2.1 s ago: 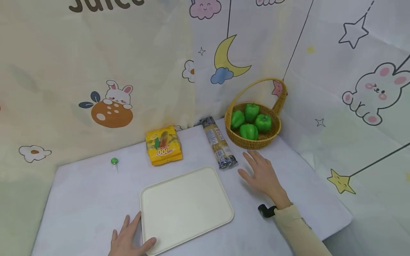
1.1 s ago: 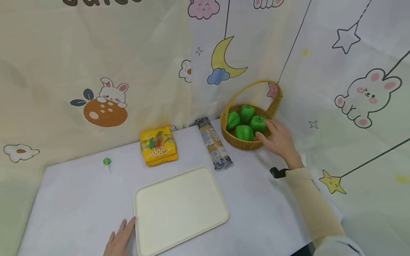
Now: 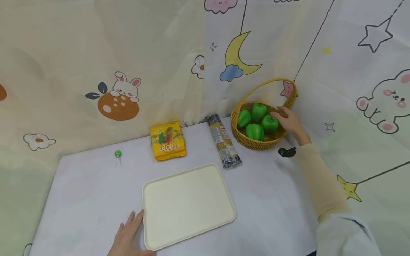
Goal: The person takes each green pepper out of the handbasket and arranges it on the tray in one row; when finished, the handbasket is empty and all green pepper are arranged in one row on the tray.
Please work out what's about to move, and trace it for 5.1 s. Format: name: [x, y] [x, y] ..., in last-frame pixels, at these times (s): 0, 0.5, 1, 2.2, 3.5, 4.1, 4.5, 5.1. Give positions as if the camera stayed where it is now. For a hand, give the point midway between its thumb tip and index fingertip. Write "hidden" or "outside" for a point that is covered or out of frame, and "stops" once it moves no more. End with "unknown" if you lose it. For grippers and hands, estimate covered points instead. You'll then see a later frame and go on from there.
green bell pepper: [270, 124] [270, 124] [270, 124] [272, 117] [261, 117] [235, 135] [212, 157] [185, 184]
right hand: [277, 108] [272, 110] [268, 115] [268, 109] [255, 110] [230, 132] [206, 156] [176, 185]

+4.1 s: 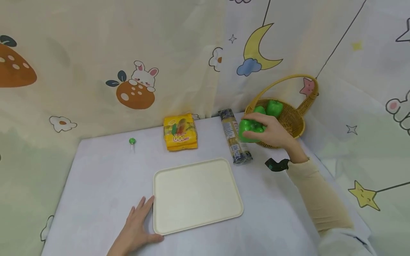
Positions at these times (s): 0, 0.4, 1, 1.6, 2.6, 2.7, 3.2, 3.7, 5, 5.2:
green bell pepper: [250, 131] [224, 151] [195, 175] [179, 184] [165, 186] [165, 187] [164, 187] [165, 186] [159, 185] [159, 185]
right hand: [244, 127] [218, 150] [186, 175] [170, 185] [157, 187] [157, 187] [155, 188] [155, 187] [150, 186] [150, 186]

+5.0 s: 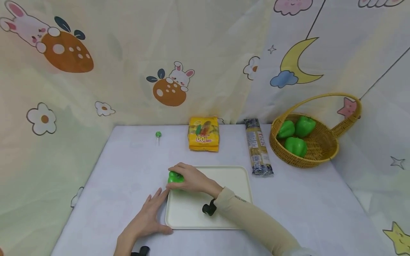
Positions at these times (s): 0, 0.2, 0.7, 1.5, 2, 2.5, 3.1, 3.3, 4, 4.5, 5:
right hand: [169, 179] [168, 179] [174, 175] [251, 145] [306, 128] [319, 125] [318, 122] [318, 122] [314, 119] stops

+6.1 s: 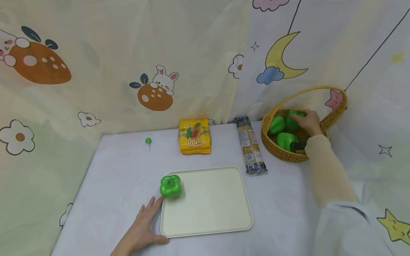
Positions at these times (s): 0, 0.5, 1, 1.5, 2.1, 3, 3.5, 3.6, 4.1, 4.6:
green bell pepper: [295, 120] [303, 117] [308, 116] [303, 123] [278, 133] [214, 175] [205, 184] [205, 184] [205, 185] [198, 183]
right hand: [299, 111] [310, 108] [316, 108] [311, 117] [284, 127] [215, 173] [205, 183] [205, 184] [205, 184] [199, 183]

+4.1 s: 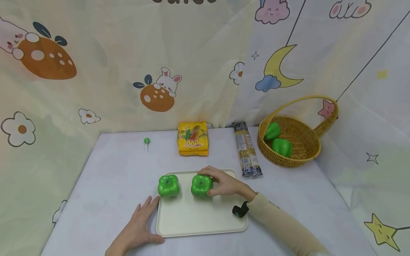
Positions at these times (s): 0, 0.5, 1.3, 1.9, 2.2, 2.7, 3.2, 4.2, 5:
green bell pepper: [202, 186] [195, 184] stops
right hand: [203, 185] [197, 183] [193, 183] [196, 180] [208, 175] [245, 149] [276, 131] [288, 112] [279, 116]

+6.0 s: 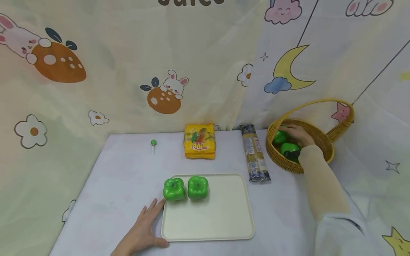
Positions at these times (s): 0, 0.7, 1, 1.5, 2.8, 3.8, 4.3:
green bell pepper: [280, 137] [285, 133] [294, 131] [303, 130] [284, 149] [250, 161] [232, 174]
right hand: [283, 127] [293, 124] [302, 123] [312, 122] [290, 142] [256, 159] [237, 175]

